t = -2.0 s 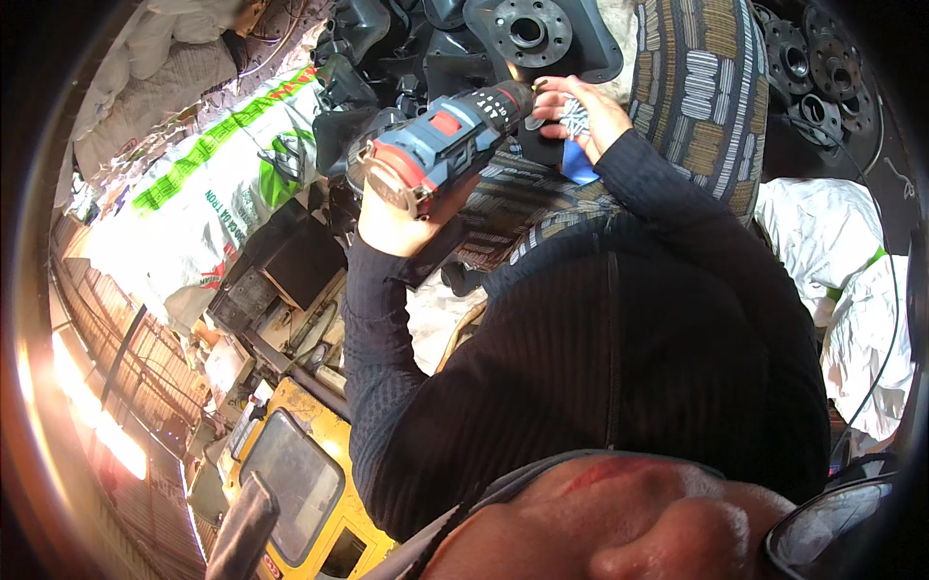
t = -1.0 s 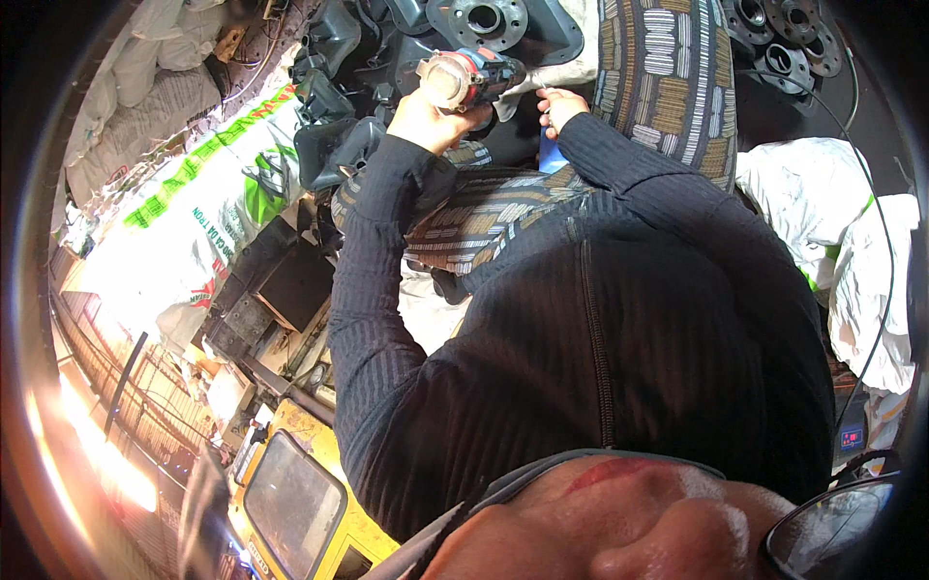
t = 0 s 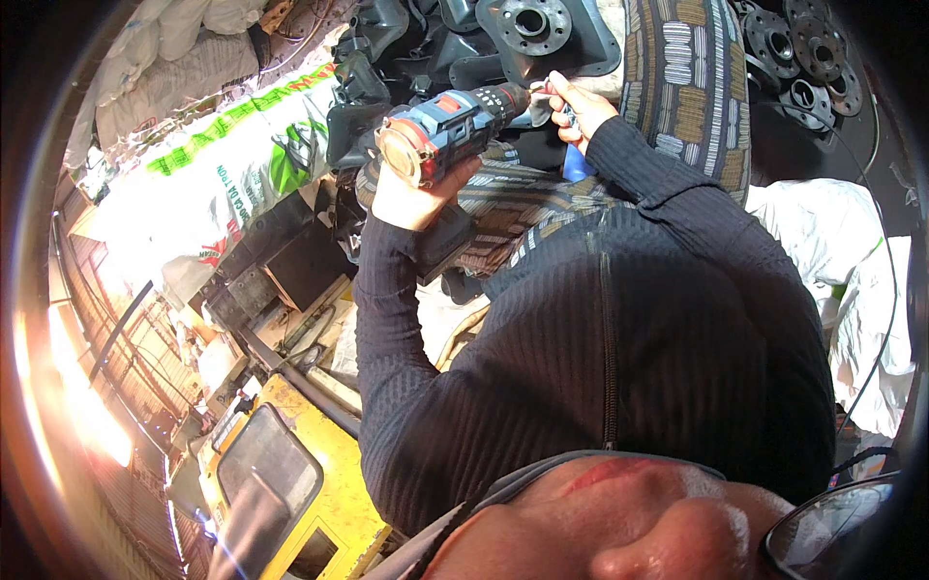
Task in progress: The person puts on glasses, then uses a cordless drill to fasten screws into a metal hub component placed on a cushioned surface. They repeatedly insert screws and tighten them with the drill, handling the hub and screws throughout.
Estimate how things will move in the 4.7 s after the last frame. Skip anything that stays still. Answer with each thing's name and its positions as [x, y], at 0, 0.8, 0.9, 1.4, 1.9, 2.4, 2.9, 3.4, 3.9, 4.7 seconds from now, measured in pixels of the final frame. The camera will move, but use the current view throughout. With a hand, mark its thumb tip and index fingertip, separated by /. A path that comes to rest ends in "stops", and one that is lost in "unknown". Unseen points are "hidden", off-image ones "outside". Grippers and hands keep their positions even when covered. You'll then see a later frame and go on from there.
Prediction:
blue and red cordless drill: [443, 130] [441, 101] [445, 91] [487, 62] [466, 61] [452, 64] [445, 129] [449, 121] [430, 122] [434, 149]
handful of silver screws: [569, 115] [539, 90] [545, 101] hidden hidden hidden [579, 89] [567, 94] [568, 93] [574, 86]
left hand: [474, 168]/[452, 130] [470, 130]/[450, 102] [471, 121]/[453, 93] [466, 84]/[467, 52] [459, 85]/[458, 55] [465, 98]/[463, 69] [480, 167]/[462, 133] [480, 157]/[467, 131] [462, 162]/[444, 129] [464, 186]/[455, 161]
right hand: [553, 76]/[541, 91] [525, 57]/[509, 63] [532, 65]/[518, 72] [554, 57]/[548, 78] [550, 61]/[549, 83] [547, 57]/[545, 79] [581, 51]/[540, 56] [566, 53]/[524, 59] [561, 53]/[528, 54] [577, 50]/[541, 50]

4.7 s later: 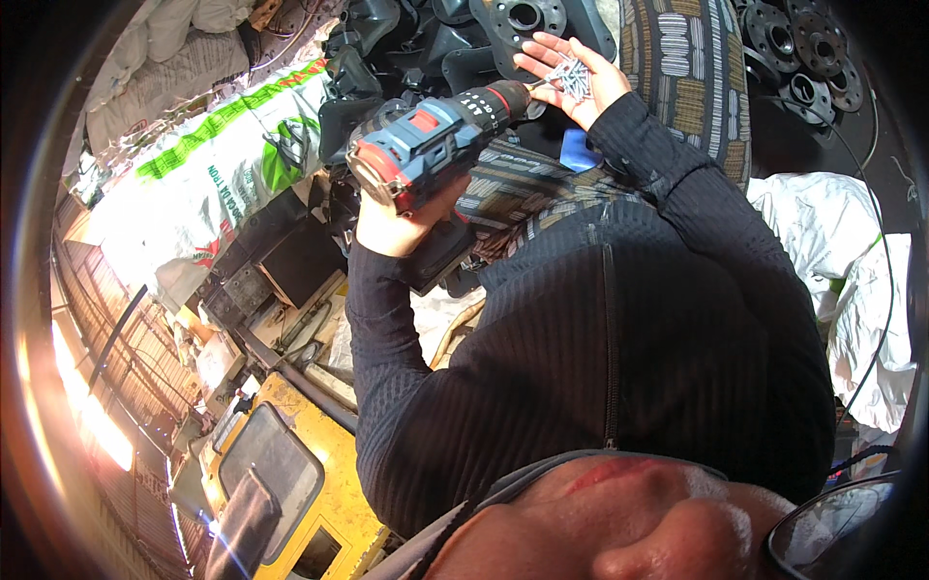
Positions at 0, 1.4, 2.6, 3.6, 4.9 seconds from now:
blue and red cordless drill: [428, 145] [468, 100] [499, 58] [452, 126] [484, 138]
left hand: [460, 183]/[450, 157] [474, 134]/[468, 80] [493, 81]/[498, 41] [475, 161]/[467, 124] [497, 166]/[477, 96]
right hand: [573, 42]/[536, 42] [553, 42]/[530, 48] [544, 63]/[538, 81] [563, 48]/[517, 52] [554, 41]/[536, 44]

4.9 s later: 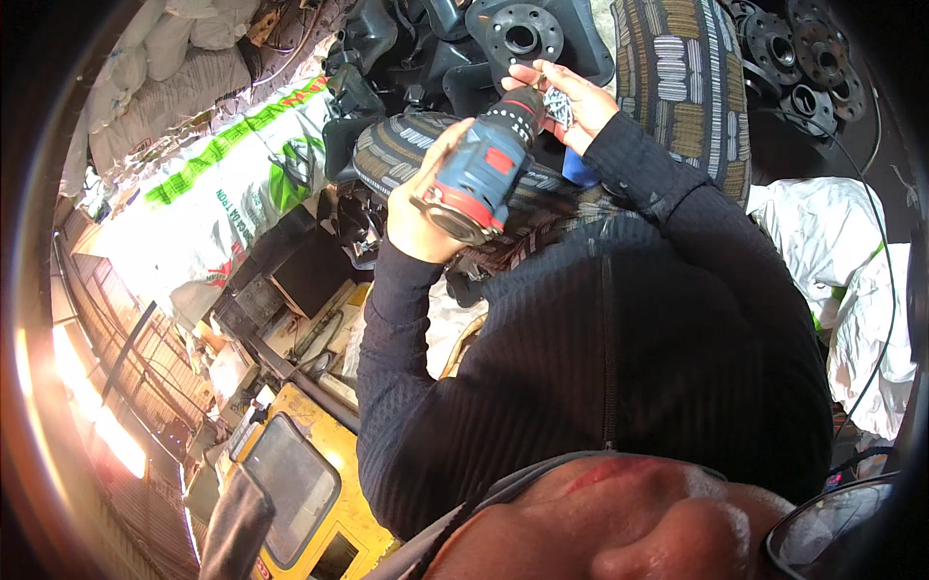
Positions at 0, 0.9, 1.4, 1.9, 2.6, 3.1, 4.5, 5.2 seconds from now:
blue and red cordless drill: [483, 171] [446, 69] [457, 60] [455, 58] [418, 95] [423, 92] [513, 213] [530, 210]
handful of silver screws: [557, 106] [576, 95] [575, 102] [574, 97] hidden hidden hidden hidden
black square horn with round hub attached: [527, 38] [527, 38] [527, 38] [527, 38] [521, 34] [518, 40] [520, 35] outside
black square plastic horn: hidden hidden hidden hidden hidden hidden [420, 5] [378, 27]
left hand: [497, 197]/[474, 131] [463, 96]/[452, 60] [461, 69]/[468, 29] [461, 73]/[460, 39] [444, 133]/[434, 86] [449, 123]/[443, 90] [514, 247]/[488, 192] [450, 19]/[427, 20]
right hand: [550, 63]/[533, 66] [554, 71]/[536, 66] [551, 82]/[533, 81] [549, 78]/[532, 79] outside [563, 1]/outside [552, 22]/[554, 31] outside

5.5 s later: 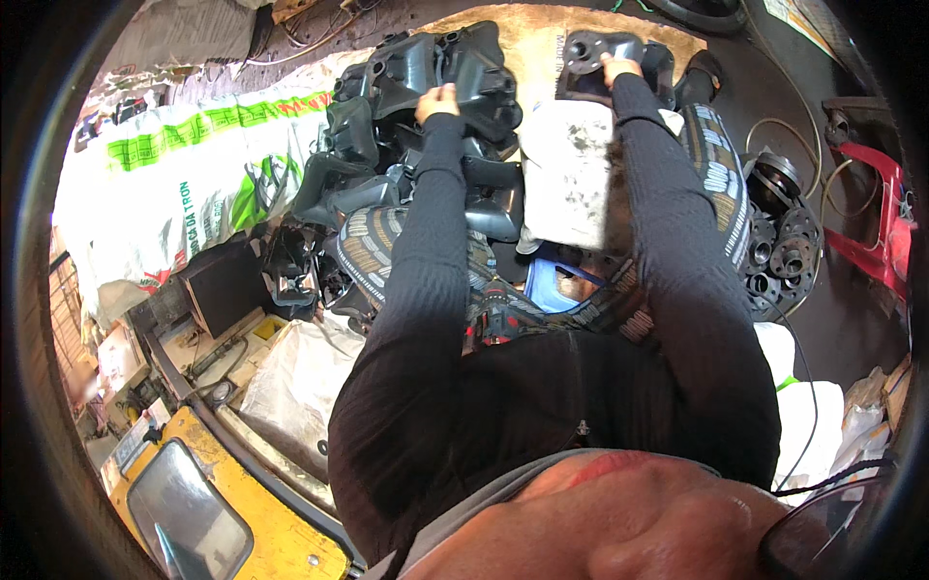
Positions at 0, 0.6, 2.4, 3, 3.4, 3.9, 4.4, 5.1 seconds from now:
blue and red cordless drill: [493, 316] [493, 316] [493, 316] [494, 325] [465, 321] [484, 317] [489, 316] [504, 329]
handful of silver screws: hidden hidden hidden [623, 243] [604, 250] [595, 261] [584, 264] [575, 260]
black square plastic horn: [414, 75] [586, 170] [569, 190] [565, 199] stops
left hand: [451, 85]/[444, 92] [554, 111]/[544, 103] [526, 178]/[517, 197] [474, 357]/[476, 307] [467, 359]/[455, 317] [496, 360]/[505, 331] [500, 351]/[507, 312] [507, 358]/[507, 300]
right hand: [596, 54]/[609, 63] [801, 190]/[807, 163] [597, 213]/[594, 198] [625, 211]/[605, 204] [616, 219]/[586, 201] [609, 227]/[587, 211] [596, 228]/[578, 223] [582, 225]/[568, 225]

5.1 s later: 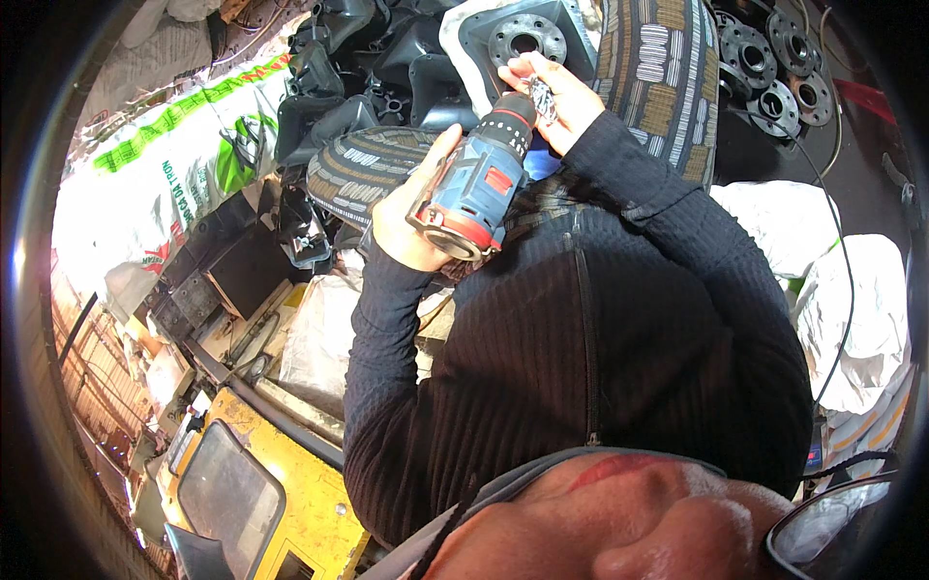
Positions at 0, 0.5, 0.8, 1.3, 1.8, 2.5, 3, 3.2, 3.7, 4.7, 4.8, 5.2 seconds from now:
blue and red cordless drill: [476, 183] [432, 159] [405, 105] [418, 76] [387, 67] [381, 64] [396, 46] [416, 38] [418, 50] [484, 197] stops
round metal hub with holes: [525, 45] [525, 45] [525, 45] [523, 49] [513, 46] [507, 42] [516, 47] [519, 48] [521, 50] [508, 34] [511, 34] [522, 38]
left hand: [482, 209]/[452, 131] [455, 184]/[444, 141] [421, 132]/[407, 104] [426, 109]/[416, 80] [408, 103]/[401, 72] [410, 95]/[401, 71] [412, 80]/[411, 40] [414, 76]/[408, 46] [413, 77]/[411, 52] [456, 245]/[456, 186] [449, 212]/[451, 156] [537, 69]/[532, 1]
right hand: [535, 59]/[521, 64] [554, 65]/[528, 68] [566, 91]/[551, 88] [549, 77]/[540, 80] [535, 72]/[532, 75] [532, 68]/[528, 71] [536, 70]/[531, 80] [536, 72]/[535, 88] [541, 73]/[538, 83] [544, 55]/[536, 60] [559, 56]/[548, 55] [567, 57]/[561, 43]

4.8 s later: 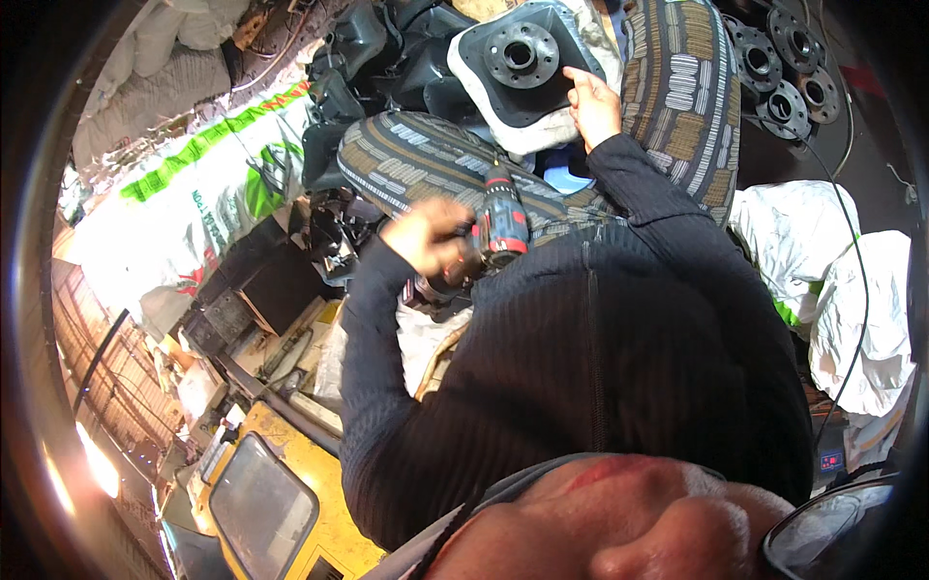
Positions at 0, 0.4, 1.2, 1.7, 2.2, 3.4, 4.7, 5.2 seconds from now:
blue and red cordless drill: [499, 225] [499, 225] [499, 225] [428, 200] [435, 194] [439, 216] [432, 121] [487, 124]
handful of silver screws: hidden hidden [590, 118] [576, 136] [566, 149] hidden hidden hidden
left hand: [474, 236]/[473, 183] [549, 89]/[537, 21] [472, 261]/[473, 217] [455, 237]/[446, 203] [452, 229]/[449, 204] [444, 239]/[450, 174] [437, 158]/[439, 126] [460, 151]/[471, 87]
right hand: [570, 74]/[559, 74] [578, 74]/[570, 60] [581, 90]/[564, 74] [562, 98]/[551, 94] [541, 116]/[521, 117] [532, 131]/[519, 138] [562, 88]/[549, 92] [544, 93]/[543, 106]

